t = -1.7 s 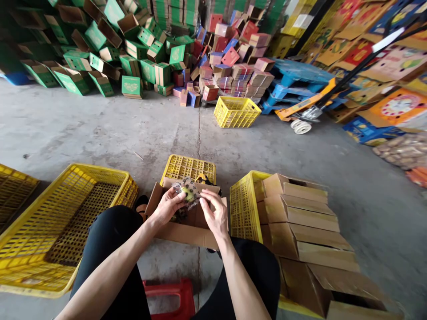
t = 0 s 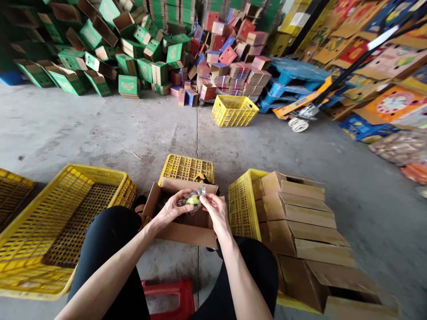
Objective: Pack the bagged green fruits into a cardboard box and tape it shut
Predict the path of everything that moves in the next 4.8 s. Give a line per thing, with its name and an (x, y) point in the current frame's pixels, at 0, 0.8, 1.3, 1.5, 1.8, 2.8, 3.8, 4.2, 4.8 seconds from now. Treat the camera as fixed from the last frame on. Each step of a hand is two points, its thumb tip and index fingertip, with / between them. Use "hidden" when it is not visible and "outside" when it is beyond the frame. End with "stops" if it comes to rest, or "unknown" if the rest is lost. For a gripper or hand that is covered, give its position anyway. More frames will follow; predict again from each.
bagged green fruit: hidden hidden hidden hidden hidden hidden hidden (177, 207) (189, 207)
left hand: (194, 207)/(193, 191) (186, 196)/(190, 195) (178, 186)/(187, 189) (185, 196)/(184, 183) (187, 200)/(181, 178) (190, 200)/(189, 192) (187, 203)/(186, 182) (178, 211)/(180, 198) (188, 206)/(190, 195)
right hand: (200, 195)/(200, 196) (208, 193)/(207, 192) (206, 195)/(204, 195) (209, 196)/(204, 194) (207, 193)/(207, 187) (194, 203)/(196, 190) (198, 202)/(198, 192) (201, 206)/(195, 201) (195, 200)/(194, 201)

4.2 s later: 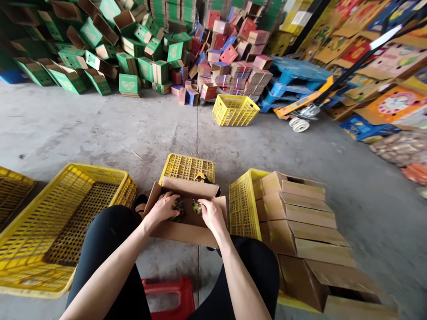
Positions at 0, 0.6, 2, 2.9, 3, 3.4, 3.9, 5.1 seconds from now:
bagged green fruit: (177, 206) (190, 207) (199, 202) hidden hidden hidden hidden hidden
bagged green fruit: hidden hidden (176, 212) (193, 198) (193, 197) (197, 201) (195, 210) hidden
bagged green fruit: hidden hidden hidden hidden hidden hidden (178, 207) (191, 198)
left hand: (178, 210)/(180, 198) (189, 206)/(191, 195) (172, 207)/(175, 207) (189, 199)/(188, 197) (188, 197)/(188, 197) (181, 193)/(182, 194) (169, 206)/(177, 201) (185, 193)/(184, 190)
right hand: (201, 205)/(196, 201) (196, 200)/(195, 201) (205, 197)/(202, 200) (203, 197)/(203, 191) (202, 199)/(205, 185) (202, 200)/(201, 196) (198, 204)/(198, 201) (197, 203)/(197, 188)

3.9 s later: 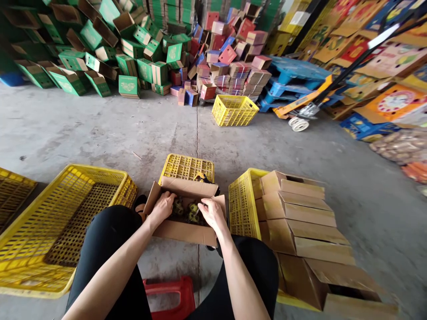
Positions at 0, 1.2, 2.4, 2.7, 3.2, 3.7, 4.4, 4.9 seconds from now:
bagged green fruit: (177, 206) (190, 197) (200, 198) (199, 198) (197, 207) hidden hidden hidden
bagged green fruit: hidden hidden (181, 213) (181, 214) (180, 203) (191, 204) (190, 208) (189, 198)
left hand: (169, 205)/(176, 201) (184, 192)/(183, 189) (182, 210)/(184, 205) (182, 210)/(183, 206) (178, 196)/(181, 194) (189, 196)/(186, 192) (187, 195)/(185, 197) (182, 188)/(181, 188)
right hand: (197, 203)/(197, 200) (196, 202)/(196, 187) (206, 201)/(207, 188) (204, 201)/(206, 190) (204, 198)/(200, 196) (197, 196)/(197, 198) (199, 194)/(194, 197) (190, 203)/(190, 193)

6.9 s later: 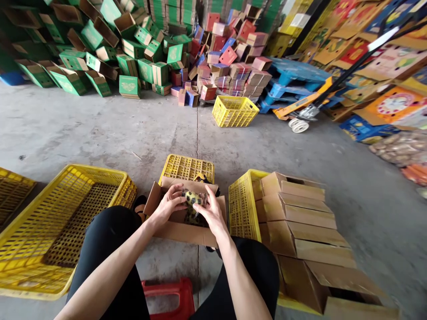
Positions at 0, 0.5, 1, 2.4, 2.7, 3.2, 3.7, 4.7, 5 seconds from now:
bagged green fruit: (193, 198) (194, 205) (188, 210) hidden hidden hidden hidden hidden hidden
left hand: (186, 197)/(184, 186) (173, 190)/(174, 189) (173, 207)/(175, 206) (187, 197)/(187, 192) (188, 203)/(189, 187) (186, 197)/(185, 183) (188, 200)/(186, 185) (188, 217)/(191, 193) (190, 207)/(189, 193)
right hand: (194, 203)/(205, 185) (193, 204)/(196, 197) (194, 210)/(190, 200) (205, 192)/(199, 190) (201, 196)/(200, 191) (197, 199)/(198, 190) (203, 193)/(198, 190) (203, 199)/(198, 201) (203, 197)/(199, 195)

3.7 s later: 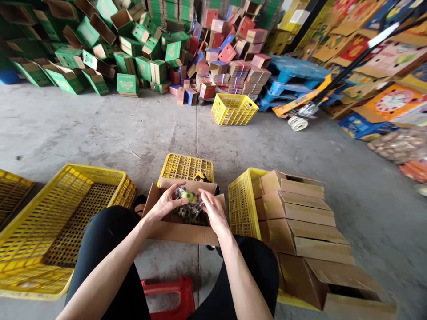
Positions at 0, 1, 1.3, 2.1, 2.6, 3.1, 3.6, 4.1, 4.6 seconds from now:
left hand: (187, 199)/(186, 184) (189, 217)/(191, 192) (190, 206)/(189, 192) (188, 195)/(190, 197) (183, 189)/(180, 194) (169, 192)/(174, 190) (182, 191)/(183, 187) (182, 191)/(180, 188) (182, 190)/(184, 191)
right hand: (203, 192)/(198, 189) (203, 198)/(198, 200) (203, 196)/(199, 194) (203, 192)/(203, 198) (202, 192)/(201, 191) (192, 206)/(185, 200) (206, 193)/(203, 194) (208, 191)/(206, 192) (204, 193)/(205, 195)

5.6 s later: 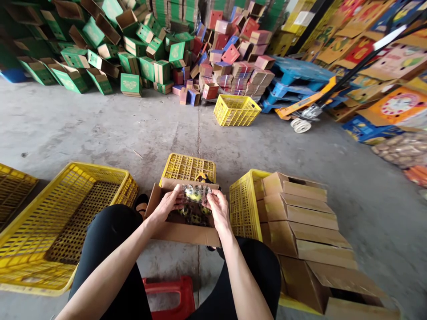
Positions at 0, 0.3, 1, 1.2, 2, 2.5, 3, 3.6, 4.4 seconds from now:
bagged green fruit: (195, 194) (193, 196) (192, 197) (186, 200) hidden hidden hidden hidden hidden
bagged green fruit: hidden hidden hidden hidden (196, 198) (193, 197) (195, 195) (195, 198) (182, 197)
left hand: (181, 184)/(187, 192) (180, 184)/(187, 196) (186, 199)/(185, 183) (184, 200)/(184, 187) (191, 197)/(193, 193) (186, 192)/(187, 194) (182, 185)/(187, 188) (188, 198)/(188, 193) (183, 199)/(183, 189)
right hand: (206, 193)/(208, 193) (204, 194)/(205, 192) (211, 196)/(207, 192) (210, 208)/(204, 206) (212, 197)/(209, 196) (201, 196)/(200, 193) (205, 196)/(203, 194) (204, 196)/(202, 188) (204, 214)/(199, 212)

